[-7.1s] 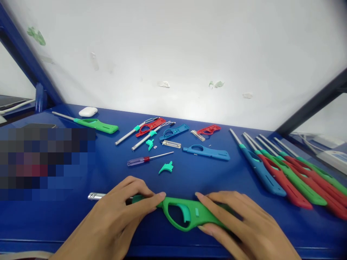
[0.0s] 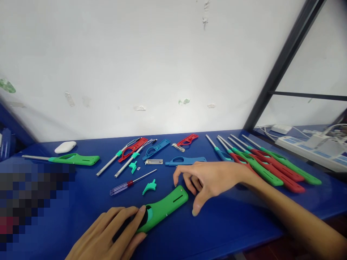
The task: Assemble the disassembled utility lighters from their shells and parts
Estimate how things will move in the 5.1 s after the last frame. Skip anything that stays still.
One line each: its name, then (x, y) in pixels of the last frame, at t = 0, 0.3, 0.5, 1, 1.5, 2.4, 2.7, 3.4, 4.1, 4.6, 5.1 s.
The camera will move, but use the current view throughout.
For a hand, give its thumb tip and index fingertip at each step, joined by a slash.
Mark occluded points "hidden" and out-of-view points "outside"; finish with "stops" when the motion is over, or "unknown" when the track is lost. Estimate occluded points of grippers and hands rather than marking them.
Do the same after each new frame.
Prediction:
green utility lighter: hidden (147, 213) (159, 205) (162, 197) (165, 201) (160, 196) (162, 197) (162, 200) (162, 207) (147, 212) (157, 205)
green lighter shell cover: hidden (162, 205) (168, 200) (169, 194) (172, 198) (167, 193) (168, 195) (168, 197) (173, 203) (175, 200) (174, 198)
purple-handled screwdriver: (131, 183) (131, 183) (131, 183) (131, 183) (131, 183) (131, 183) (131, 183) (131, 183) (131, 183) (116, 186) (177, 166)
right hand: (194, 222)/(179, 188) (184, 213)/(178, 189) (181, 216)/(175, 191) (171, 197)/(169, 185) (175, 196)/(177, 191) (168, 194)/(180, 195) (168, 196)/(179, 196) (169, 197)/(169, 186) (159, 172)/(159, 173) (118, 185)/(120, 182) (174, 155)/(168, 141)

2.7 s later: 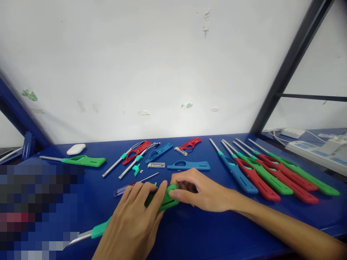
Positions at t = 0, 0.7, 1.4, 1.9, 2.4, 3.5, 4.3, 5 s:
green utility lighter: (162, 200) (163, 203) (163, 211) (148, 214) (158, 208) stops
green lighter shell cover: (168, 198) (168, 201) (174, 207) (176, 204) stops
purple-handled screwdriver: (134, 184) (134, 184) (134, 184) (119, 187) (177, 170) (174, 173) stops
left hand: (157, 199)/(169, 183) (159, 208)/(168, 196) (170, 215)/(170, 197) (169, 211)/(173, 195) (169, 209)/(175, 192) stops
right hand: (167, 200)/(178, 200) (168, 200)/(170, 190) (160, 175)/(161, 176) (121, 186)/(123, 184) (174, 159)/(169, 145) (173, 169)/(167, 154) (173, 169)/(169, 161) (171, 174)/(167, 166)

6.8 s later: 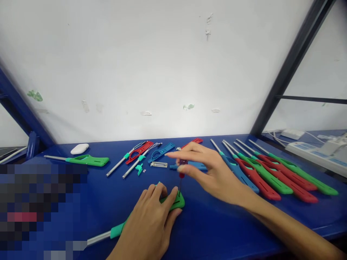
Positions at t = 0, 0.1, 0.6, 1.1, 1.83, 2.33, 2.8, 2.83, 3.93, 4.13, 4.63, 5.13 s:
green utility lighter: (163, 205) (163, 205) (162, 206) (163, 206) (163, 206) (170, 223) (144, 197) (145, 195) (167, 168) (170, 166) (169, 163) (203, 136)
green lighter shell cover: (178, 201) (179, 202) (178, 201) (179, 202) (179, 201) (193, 218) (156, 197) (156, 196) (179, 174) (180, 171) (181, 170) (208, 146)
purple-handled screwdriver: (182, 174) (182, 175) (182, 177) (182, 180) (188, 165) (171, 175) stops
left hand: (172, 207)/(178, 193) (173, 207)/(179, 192) (172, 207)/(179, 191) (174, 207)/(179, 192) (173, 206)/(179, 190) (188, 232)/(194, 210) unknown
right hand: (177, 168)/(167, 159) (180, 164)/(166, 159) (178, 169)/(173, 169) (178, 173)/(168, 170) (181, 167)/(185, 160) (176, 175)/(174, 172) (163, 195)/(148, 189) (162, 199)/(148, 186) (172, 177)/(165, 152) (171, 165)/(167, 151) (172, 162)/(169, 147) (202, 130)/(199, 118)

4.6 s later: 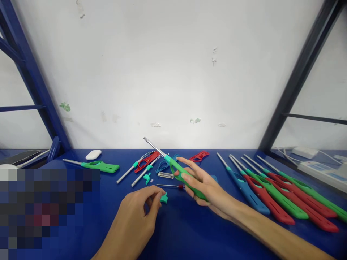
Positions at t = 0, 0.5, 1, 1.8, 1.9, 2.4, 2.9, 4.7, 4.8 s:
green utility lighter: (182, 173) (212, 150) (237, 160) (245, 174) stops
green lighter shell cover: (189, 181) (217, 160) (228, 166) (250, 179) stops
long blue lighter shell half: (213, 178) (213, 178) (213, 178) (196, 177) (196, 176) (194, 167) (189, 207) stops
metal nozzle tube with teal collar and wires: (148, 168) (148, 168) (148, 168) (148, 168) (148, 168) (148, 168) (148, 168) (137, 155) (130, 173)
left hand: (161, 192)/(165, 201) (154, 199)/(162, 198) (149, 198)/(161, 196) (145, 203)/(162, 196) (144, 204)/(162, 197) (151, 197)/(159, 196) (147, 195)/(153, 196) (127, 190)/(135, 159) (139, 184)/(137, 153)
right hand: (182, 173)/(178, 159) (210, 144)/(207, 133) (230, 163)/(230, 157) (199, 180)/(193, 174) (200, 178)/(194, 173) (201, 166)/(193, 163) (190, 192)/(191, 193) (154, 149)/(153, 150) (147, 166)/(148, 168)

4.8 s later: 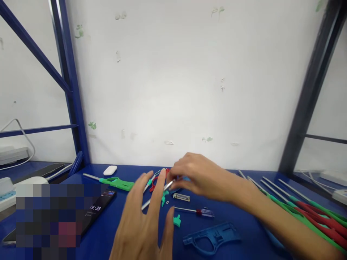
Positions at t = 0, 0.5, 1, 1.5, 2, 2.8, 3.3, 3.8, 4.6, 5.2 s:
long blue lighter shell half: (213, 237) (213, 237) (209, 239) (215, 251) (215, 254) (216, 249) (219, 251) stops
metal nozzle tube with teal collar and wires: (160, 192) (170, 225) (169, 244) (180, 252) (185, 250) stops
left hand: (166, 205)/(166, 173) (173, 220)/(177, 216) (177, 240)/(183, 229) (186, 252)/(196, 240) (184, 252)/(194, 252) (179, 249)/(184, 258) (180, 249)/(184, 255) (186, 252)/(193, 238) (186, 249)/(201, 244) (184, 248)/(198, 242)
right hand: (171, 185)/(171, 188) (215, 182)/(206, 184) (206, 257)/(194, 228) (207, 240)/(200, 240) (208, 251)/(204, 251) (219, 255)/(215, 246) (218, 242)/(214, 241) (221, 252)/(214, 253) outside outside/(220, 257)

